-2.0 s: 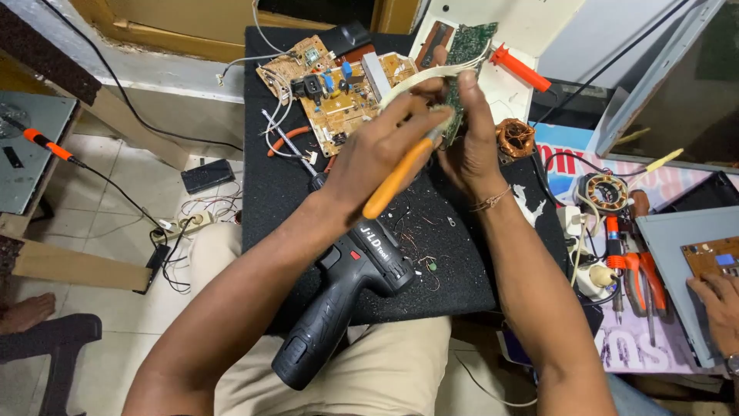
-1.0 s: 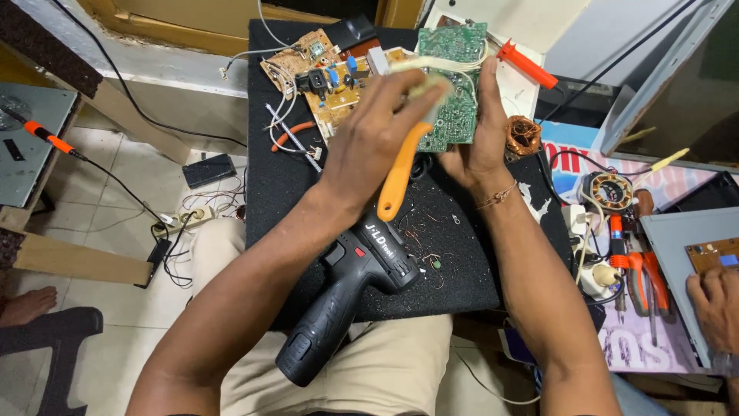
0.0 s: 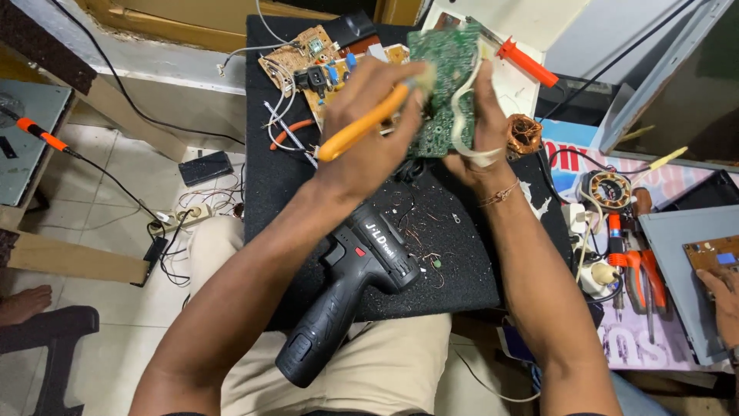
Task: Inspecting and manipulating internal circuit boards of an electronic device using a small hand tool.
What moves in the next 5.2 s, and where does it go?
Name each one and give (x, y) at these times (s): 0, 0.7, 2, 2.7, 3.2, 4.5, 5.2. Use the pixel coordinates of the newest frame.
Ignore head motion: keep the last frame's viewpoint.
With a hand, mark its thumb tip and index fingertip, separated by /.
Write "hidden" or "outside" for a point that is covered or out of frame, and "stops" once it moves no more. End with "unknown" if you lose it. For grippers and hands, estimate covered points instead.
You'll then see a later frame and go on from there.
orange-handled cleaning brush: (376, 114) (391, 135) (436, 97) (281, 38) (244, 28) (293, 33) (327, 55)
green-backed circuit board with white ribbon cable: (445, 90) (426, 100) (454, 68) (432, 76) (401, 87) (386, 131) (386, 131)
small green-backed circuit board with grey wires: (299, 58) (299, 58) (299, 58) (301, 49) (280, 26) (425, 65) (422, 82)
left hand: (419, 93)/(421, 66) (429, 110)/(438, 80) (402, 125)/(416, 96) (281, 58)/(253, 43) (251, 38)/(238, 22) (309, 15)/outside (366, 48)/(368, 61)
right hand: (487, 66)/(435, 50) (459, 88)/(425, 96) (470, 80)/(463, 79) (403, 102)/(443, 58) (382, 118)/(436, 45) (442, 77)/(442, 81) (408, 104)/(432, 77)

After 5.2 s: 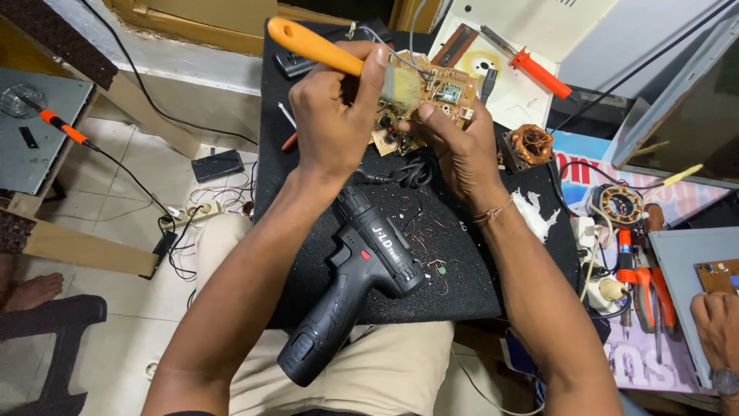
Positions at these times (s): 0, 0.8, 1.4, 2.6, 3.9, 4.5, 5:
orange-handled cleaning brush: (344, 61) (383, 89) (369, 79) (348, 72) (379, 92) (374, 94) (409, 114)
small green-backed circuit board with grey wires: (436, 90) (441, 104) (438, 96) (436, 84) (441, 90) (431, 94) (426, 78)
left hand: (383, 56)/(384, 68) (412, 84)/(408, 79) (404, 77)/(399, 74) (380, 61)/(376, 60) (410, 83)/(406, 73) (409, 86)/(407, 83) (442, 109)/(436, 97)
right hand: (421, 112)/(446, 85) (416, 120)/(433, 97) (416, 113)/(434, 79) (438, 98)/(438, 80) (436, 100)/(434, 87) (457, 93)/(444, 100) (463, 92)/(437, 86)

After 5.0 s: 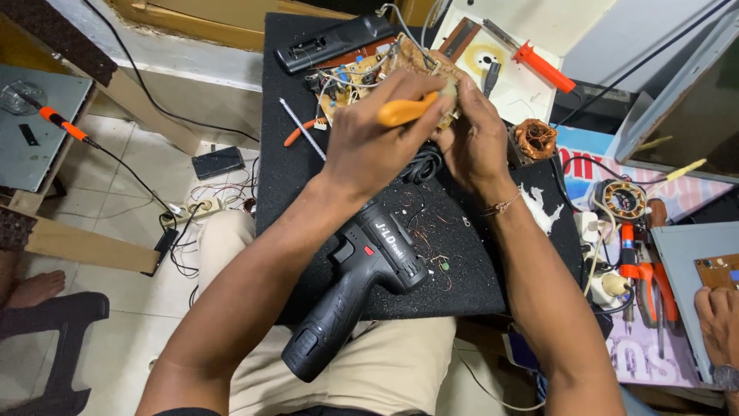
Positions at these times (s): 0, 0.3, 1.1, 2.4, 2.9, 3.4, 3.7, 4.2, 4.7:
orange-handled cleaning brush: (413, 107) (412, 105) (381, 87) (406, 105) (383, 92) (372, 90) (348, 70) (323, 57) (361, 76)
small green-backed circuit board with grey wires: (430, 72) (434, 74) (444, 89) (425, 74) (431, 89) (431, 87) (432, 82) (440, 72) (433, 74)
left hand: (446, 102)/(440, 91) (445, 103)/(441, 88) (420, 77)/(419, 63) (435, 100)/(430, 110) (422, 81)/(417, 77) (406, 75)/(406, 79) (383, 54)/(378, 43) (359, 36)/(351, 19) (388, 60)/(397, 35)
right hand: (467, 86)/(440, 80) (466, 84)/(440, 77) (433, 108)/(426, 70) (425, 134)/(425, 96) (417, 123)/(423, 82) (421, 115)/(429, 74) (429, 104)/(432, 79) (447, 98)/(447, 67) (445, 100)/(455, 82)

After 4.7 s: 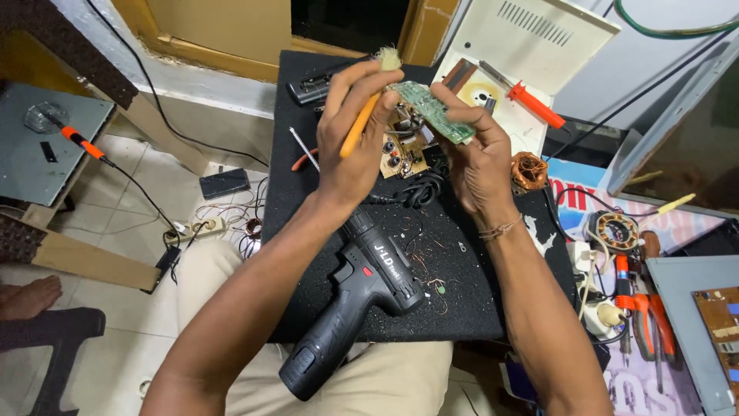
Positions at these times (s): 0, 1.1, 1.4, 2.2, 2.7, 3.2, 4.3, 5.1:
orange-handled cleaning brush: (366, 111) (385, 142) (401, 151) (366, 127) (376, 131) (366, 125) (362, 114) (369, 122)
left hand: (391, 98)/(399, 77) (421, 123)/(422, 83) (427, 135)/(436, 112) (398, 101)/(401, 79) (402, 100)/(409, 96) (397, 103)/(398, 99) (377, 86)/(375, 78) (378, 91)/(369, 89)
right hand: (441, 133)/(451, 118) (423, 144)/(452, 80) (420, 144)/(450, 81) (421, 139)/(444, 83) (423, 135)/(448, 82) (427, 136)/(449, 90) (433, 132)/(451, 93) (439, 128)/(462, 90)

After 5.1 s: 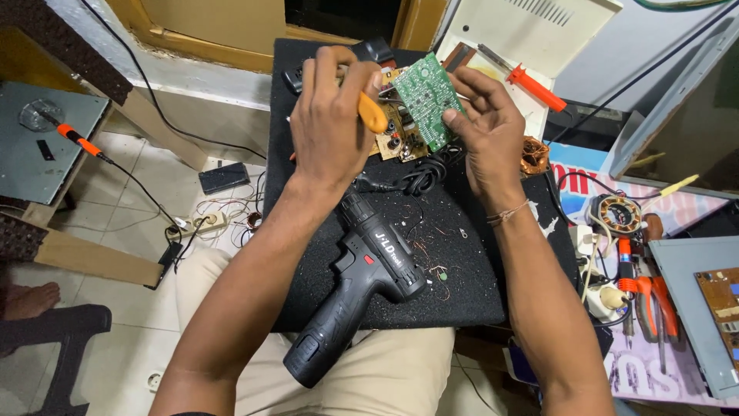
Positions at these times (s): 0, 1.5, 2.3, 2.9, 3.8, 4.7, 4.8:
orange-handled cleaning brush: (368, 107) (378, 107) (370, 104) (366, 96) (356, 76) (303, 74) (288, 78)
green-backed circuit board with white ribbon cable: (395, 129) (395, 129) (395, 129) (395, 129) (402, 121) (466, 76) (461, 78)
small green-backed circuit board with grey wires: (430, 101) (442, 95) (437, 105) (437, 92) (448, 116) (512, 94) (501, 96)
left hand: (376, 76)/(367, 74) (403, 125)/(372, 108) (385, 89)/(375, 74) (369, 112)/(353, 87) (391, 90)/(386, 63) (322, 62)/(334, 42) (295, 60)/(323, 52)
right hand: (440, 113)/(463, 73) (459, 105)/(465, 77) (437, 129)/(431, 82) (439, 113)/(450, 77) (424, 125)/(429, 80) (504, 84)/(492, 72) (490, 90)/(479, 73)

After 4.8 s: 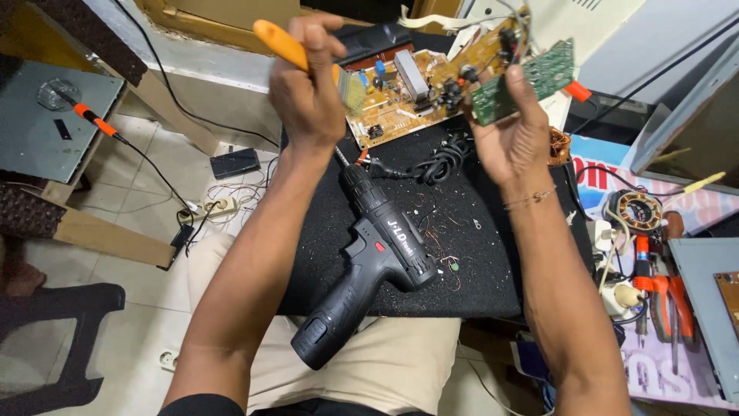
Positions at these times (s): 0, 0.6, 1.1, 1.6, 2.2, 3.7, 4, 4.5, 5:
orange-handled cleaning brush: (303, 57) (297, 51) (294, 45) (304, 50) (317, 57) (342, 50) stops
green-backed circuit board with white ribbon cable: (482, 61) (435, 51) (424, 83) (441, 66) stops
small green-backed circuit board with grey wires: (523, 82) (427, 99) (458, 71) (414, 97) (396, 113) (411, 111) stops
flat brown rectangular piece with dark strip: (474, 42) (474, 42) (474, 42) (474, 42) (474, 42) (474, 39) (473, 37) (469, 36) outside
left hand: (310, 37)/(339, 30) (308, 39)/(338, 49) (307, 37)/(343, 61) (320, 37)/(343, 52) (339, 44)/(354, 44) (364, 66)/(357, 93) stops
right hand: (512, 74)/(500, 58) (442, 100)/(462, 67) (472, 95)/(478, 63) (433, 109)/(440, 80) (418, 120)/(421, 103) (467, 44)/(494, 54) (472, 37)/(485, 48) (465, 29)/(481, 48) (482, 13)/(491, 17)

